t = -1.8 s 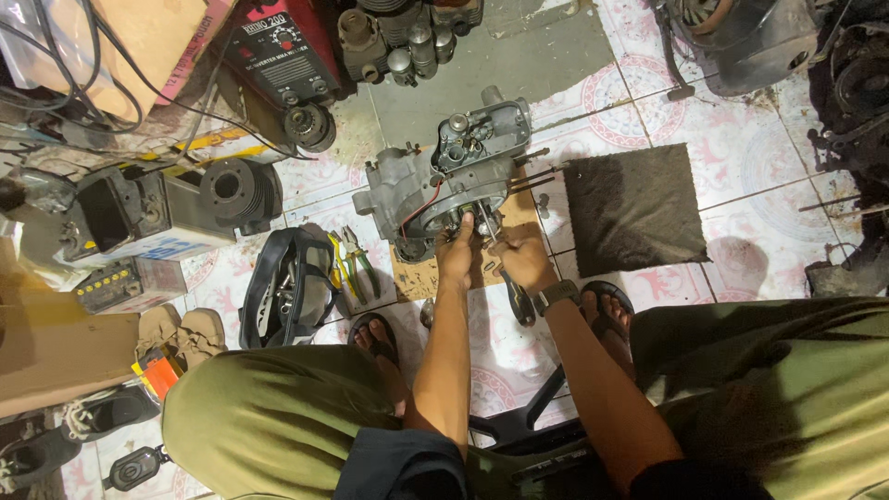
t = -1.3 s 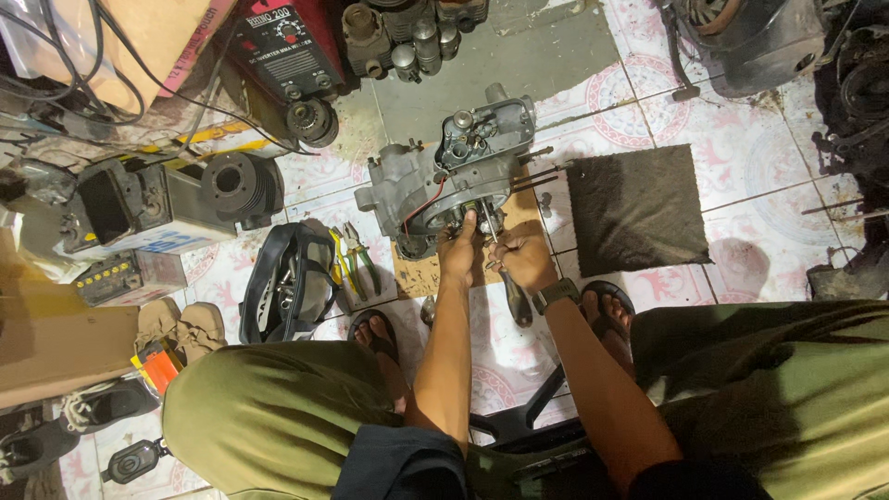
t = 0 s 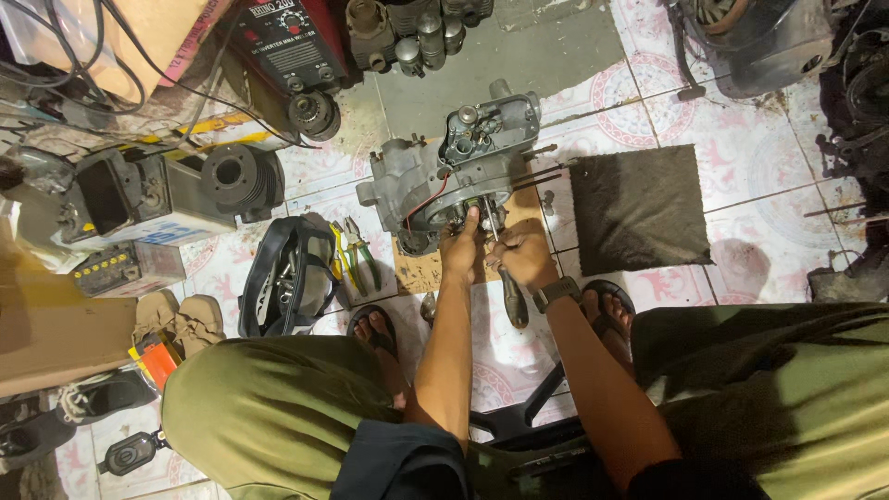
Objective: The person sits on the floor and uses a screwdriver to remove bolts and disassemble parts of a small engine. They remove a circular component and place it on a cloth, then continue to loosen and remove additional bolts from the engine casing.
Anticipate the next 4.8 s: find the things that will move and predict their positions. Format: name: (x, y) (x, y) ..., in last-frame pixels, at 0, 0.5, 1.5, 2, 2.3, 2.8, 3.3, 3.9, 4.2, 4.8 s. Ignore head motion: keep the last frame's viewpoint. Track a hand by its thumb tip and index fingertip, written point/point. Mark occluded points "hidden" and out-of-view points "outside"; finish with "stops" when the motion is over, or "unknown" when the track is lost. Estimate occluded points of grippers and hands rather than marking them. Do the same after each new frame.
right hand: (495, 248)/(492, 256) (499, 242)/(494, 249) (484, 239)/(495, 240) (486, 229)/(489, 243) (495, 229)/(493, 235) (484, 226)/(487, 236) (491, 224)/(486, 225) (490, 195)/(487, 199) (486, 195)/(482, 197) (489, 203)/(484, 203)

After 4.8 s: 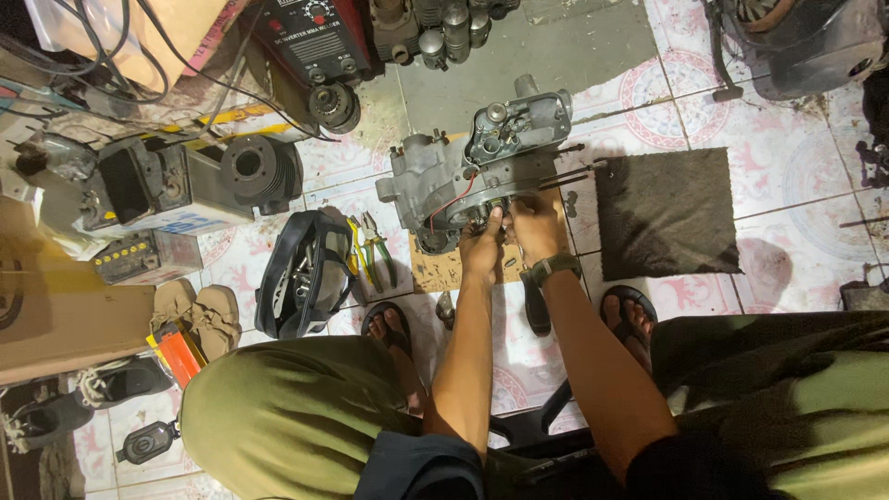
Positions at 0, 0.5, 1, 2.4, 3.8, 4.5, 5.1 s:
black-handled screwdriver: (531, 275) (542, 271) (541, 271) (532, 265) (525, 250) (530, 251) (566, 248)
right hand: (514, 204)/(509, 203) (519, 210)/(515, 216) (515, 208)/(511, 220) (509, 198)/(512, 199) (515, 197)/(513, 202) (510, 202)/(512, 202) (556, 203)/(563, 202)

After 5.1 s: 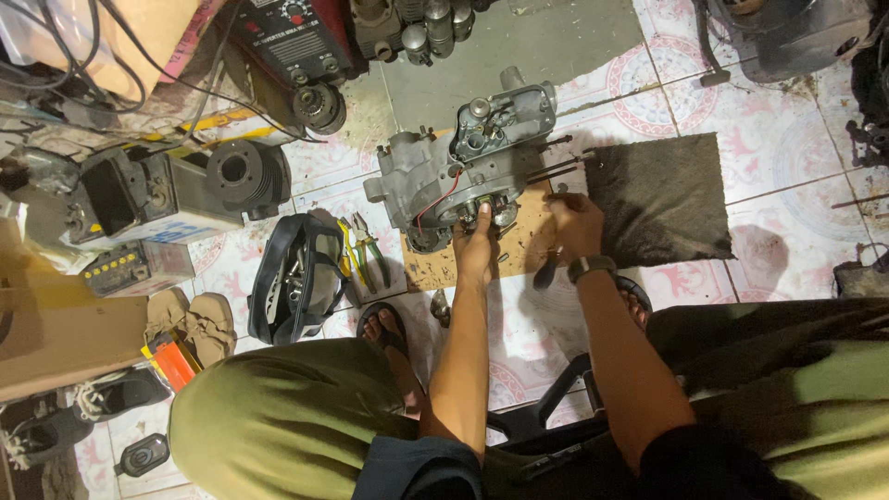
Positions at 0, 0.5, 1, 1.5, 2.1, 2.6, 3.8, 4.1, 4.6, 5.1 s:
black-handled screwdriver: (558, 242) (613, 245) (581, 252) hidden hidden hidden (639, 269) (720, 233) outside (777, 136)
round stator plate with coils and wires: (483, 214) (493, 212) (504, 219) (506, 232) (514, 231) (522, 238) (582, 280) (652, 263) (803, 117) (710, 114)
left hand: (478, 212)/(471, 224) (487, 205)/(484, 226) (506, 219)/(500, 241) (497, 226)/(505, 248) (464, 226)/(468, 240) (484, 223)/(490, 224) (553, 288)/(552, 279) (623, 276)/(625, 278) (766, 146)/(766, 140) (668, 139)/(672, 133)
right hand: (546, 196)/(553, 195) (601, 196)/(611, 209) (546, 208)/(548, 202) (526, 216)/(533, 210) (539, 213)/(543, 208) (547, 217)/(550, 210) (574, 244)/(568, 229) (639, 197)/(627, 203) (844, 68)/(830, 56) (753, 79)/(741, 68)

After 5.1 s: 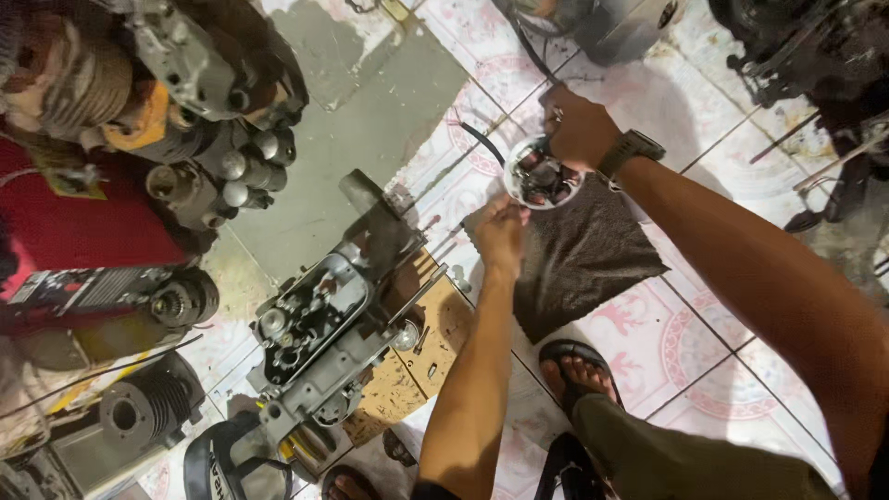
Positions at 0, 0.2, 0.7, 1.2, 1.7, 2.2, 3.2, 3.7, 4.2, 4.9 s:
black-handled screwdriver: (613, 193) (593, 186) (562, 173) (559, 170) (563, 170) (553, 216) (560, 212) (575, 231) (572, 235) (561, 229)
round stator plate with coils and wires: (543, 172) (509, 166) (492, 171) stops
left hand: (518, 209)/(520, 198) (479, 191)/(480, 182) (460, 188)/(464, 184) (469, 191)/(468, 184) (471, 193)/(464, 184) (443, 194)/(442, 185) (484, 219)/(481, 223) (493, 231)/(488, 233) (500, 225)/(503, 221) (489, 233)/(488, 231)
right hand: (563, 127)/(546, 118) (535, 132)/(524, 119) (516, 147)/(510, 130) (510, 136)/(511, 128) (504, 160)/(502, 146) (502, 232)/(493, 222) (505, 229)/(504, 223) (528, 211)/(533, 223) (515, 221)/(516, 217) (507, 229)/(506, 227)

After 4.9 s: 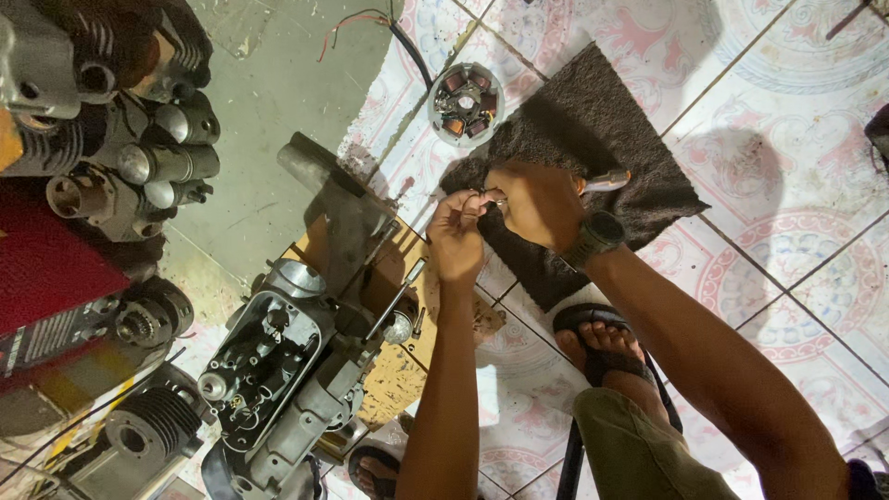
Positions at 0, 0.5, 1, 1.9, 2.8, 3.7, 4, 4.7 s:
black-handled screwdriver: (569, 189) (565, 168) (573, 168) outside outside outside outside outside
small metal screws: (492, 197) (476, 192) (472, 189) hidden hidden hidden hidden hidden
left hand: (476, 200)/(475, 196) (481, 221)/(457, 192) (483, 219)/(452, 188) (469, 426)/(466, 419) outside outside outside outside
right hand: (498, 197)/(496, 196) (499, 204)/(484, 189) (502, 188)/(501, 172) outside outside outside outside outside

